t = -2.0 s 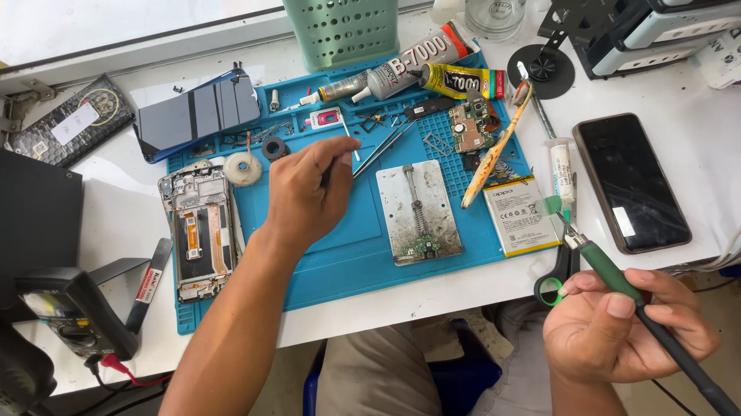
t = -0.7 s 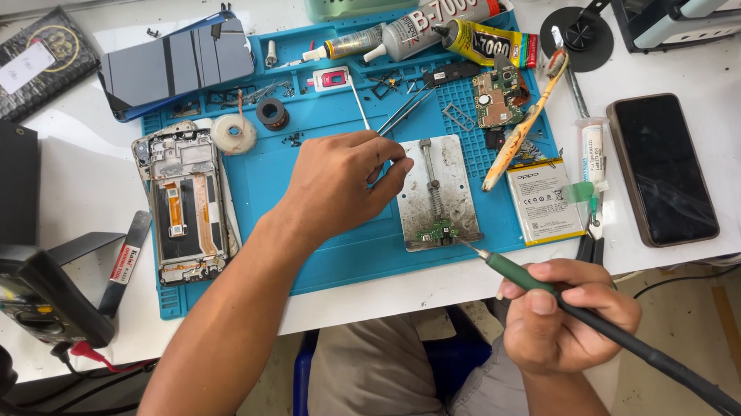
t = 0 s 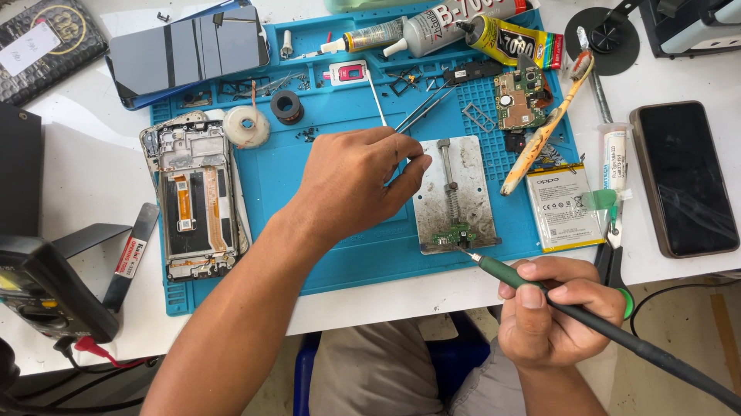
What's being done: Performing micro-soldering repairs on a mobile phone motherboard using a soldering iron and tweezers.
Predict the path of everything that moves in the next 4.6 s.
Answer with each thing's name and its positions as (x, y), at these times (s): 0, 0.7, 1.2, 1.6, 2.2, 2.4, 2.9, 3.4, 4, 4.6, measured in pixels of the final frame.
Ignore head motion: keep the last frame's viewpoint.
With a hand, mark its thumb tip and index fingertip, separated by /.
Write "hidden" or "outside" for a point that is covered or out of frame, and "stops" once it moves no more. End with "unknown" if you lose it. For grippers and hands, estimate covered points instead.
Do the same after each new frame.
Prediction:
left hand: (426, 158)/(417, 159) (422, 151)/(413, 156) (423, 153)/(414, 157) (423, 152)/(414, 157) (424, 153)/(414, 156) (424, 154)/(414, 156) (424, 154)/(414, 156) (409, 135)/(402, 134) (298, 74)/(301, 98) (326, 158)/(314, 159)
right hand: (535, 289)/(566, 292) (530, 287)/(561, 289) (531, 288)/(560, 292) (531, 288)/(561, 292) (519, 293)/(552, 299) (521, 294)/(550, 298) (521, 293)/(552, 299) (520, 290)/(549, 295) (534, 294)/(562, 295) (535, 293)/(562, 297)

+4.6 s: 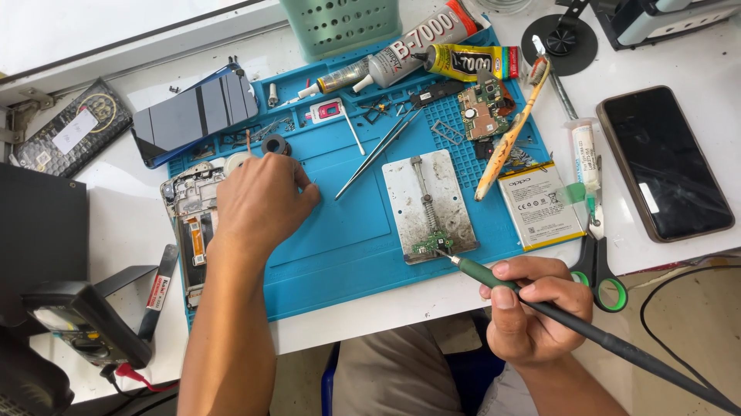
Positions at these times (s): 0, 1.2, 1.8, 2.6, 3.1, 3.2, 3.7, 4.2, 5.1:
green and black soldering iron: (530, 300) (550, 297) (544, 292) (506, 310) (533, 300) (541, 295) (549, 296) (546, 297) (541, 296)
left hand: (312, 188)/(303, 190) (312, 176)/(306, 182) (435, 265)/(428, 248) (468, 312)/(418, 276) (431, 311)/(421, 283) (432, 306)/(425, 282) (487, 322)/(502, 298) (480, 303)/(484, 286) (471, 300)/(472, 283)
right hand: (504, 290)/(530, 292) (526, 286)/(551, 290) (521, 286)/(538, 289) (487, 313)/(477, 298) (523, 300)/(509, 283) (535, 295)/(514, 281) (545, 287)/(523, 278) (541, 292)/(524, 272) (527, 287)/(518, 278)

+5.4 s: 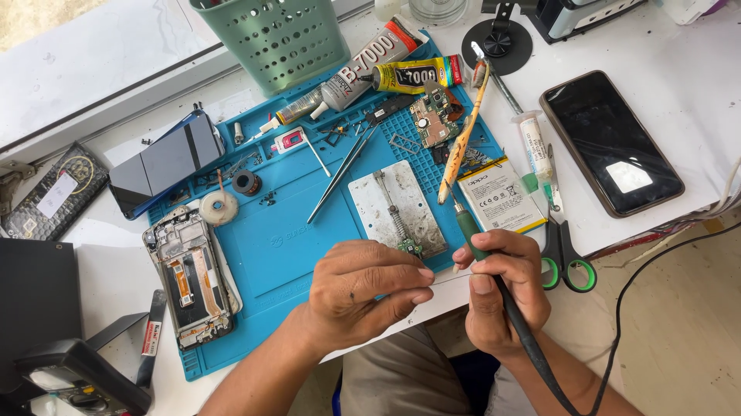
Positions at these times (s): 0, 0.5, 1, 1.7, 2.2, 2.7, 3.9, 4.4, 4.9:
green and black soldering iron: (500, 285) (496, 283) (519, 266) (502, 295) (489, 292) (487, 288) stops
thin piece of solder wire: (449, 277) (436, 271) (396, 233) (385, 242) stops
left hand: (430, 298)/(428, 278) (419, 284)/(415, 272) (381, 228)/(381, 231) (375, 230)/(377, 233) (378, 235)/(381, 238) stops
right hand: (483, 278)/(477, 271) (478, 274)/(474, 264) (491, 264)/(526, 261) (485, 291)/(516, 288) (471, 290)/(505, 286) (467, 285)/(500, 282) (464, 281)/(493, 282) stops

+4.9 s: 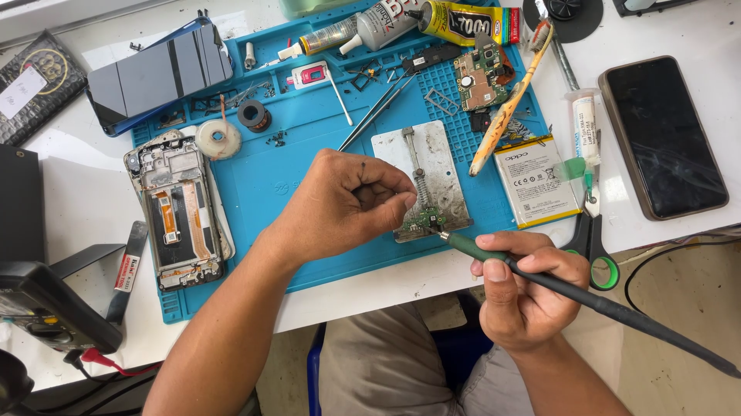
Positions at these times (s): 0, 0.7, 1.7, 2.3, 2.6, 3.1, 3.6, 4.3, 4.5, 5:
green and black soldering iron: (522, 272) (518, 279) (504, 299) (517, 282) (521, 271) (519, 275) (499, 304) stops
thin piece of solder wire: (421, 211) (419, 206) (403, 179) stops
left hand: (414, 199)/(412, 203) (410, 195)/(409, 201) (388, 161)/(391, 166) stops
right hand: (498, 263)/(532, 268) (493, 274)/(527, 276) (483, 293)/(504, 303) (497, 280)/(526, 282) (498, 264)/(531, 264) (493, 269)/(524, 268) (474, 296)/(497, 309) stops

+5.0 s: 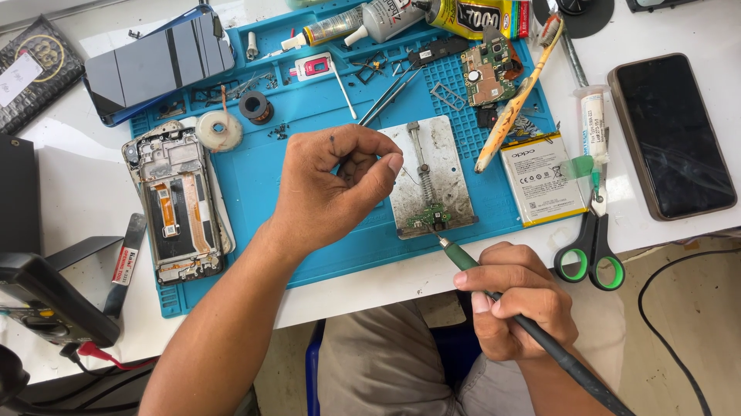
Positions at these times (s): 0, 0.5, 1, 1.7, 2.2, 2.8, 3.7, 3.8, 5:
green and black soldering iron: (502, 305) (504, 307) (503, 309) (496, 311) (491, 318) (491, 317) (491, 317) (491, 318) (486, 314)
right hand: (482, 298)/(503, 312) (485, 300)/(505, 314) (482, 302)/(503, 313) (477, 305)/(496, 316) (472, 309)/(490, 324) (471, 308)/(491, 323) (470, 307)/(488, 323) (469, 308)/(489, 323) (466, 306)/(482, 318)

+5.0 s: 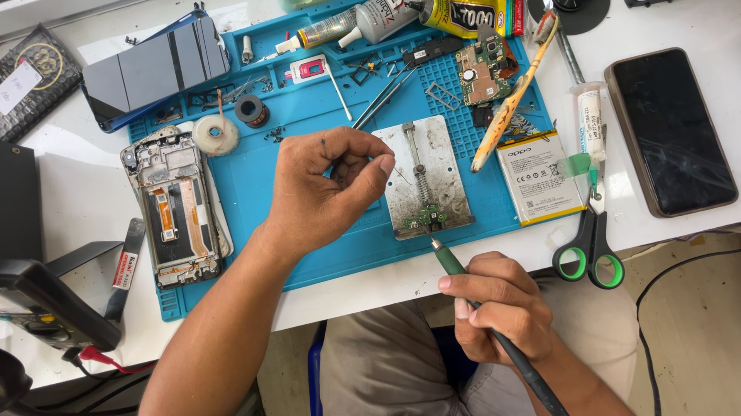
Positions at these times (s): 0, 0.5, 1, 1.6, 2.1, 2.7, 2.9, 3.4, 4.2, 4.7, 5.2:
thin piece of solder wire: (403, 178) (401, 178) (402, 177) (401, 177) (402, 177) (402, 177) (403, 180) (416, 204) stops
left hand: (388, 158)/(389, 164) (387, 159)/(388, 165) (388, 158)/(389, 164) (388, 160)/(389, 163) (388, 159)/(389, 165) (388, 158)/(389, 163) (392, 161)/(390, 168) (409, 187)/(408, 194) stops

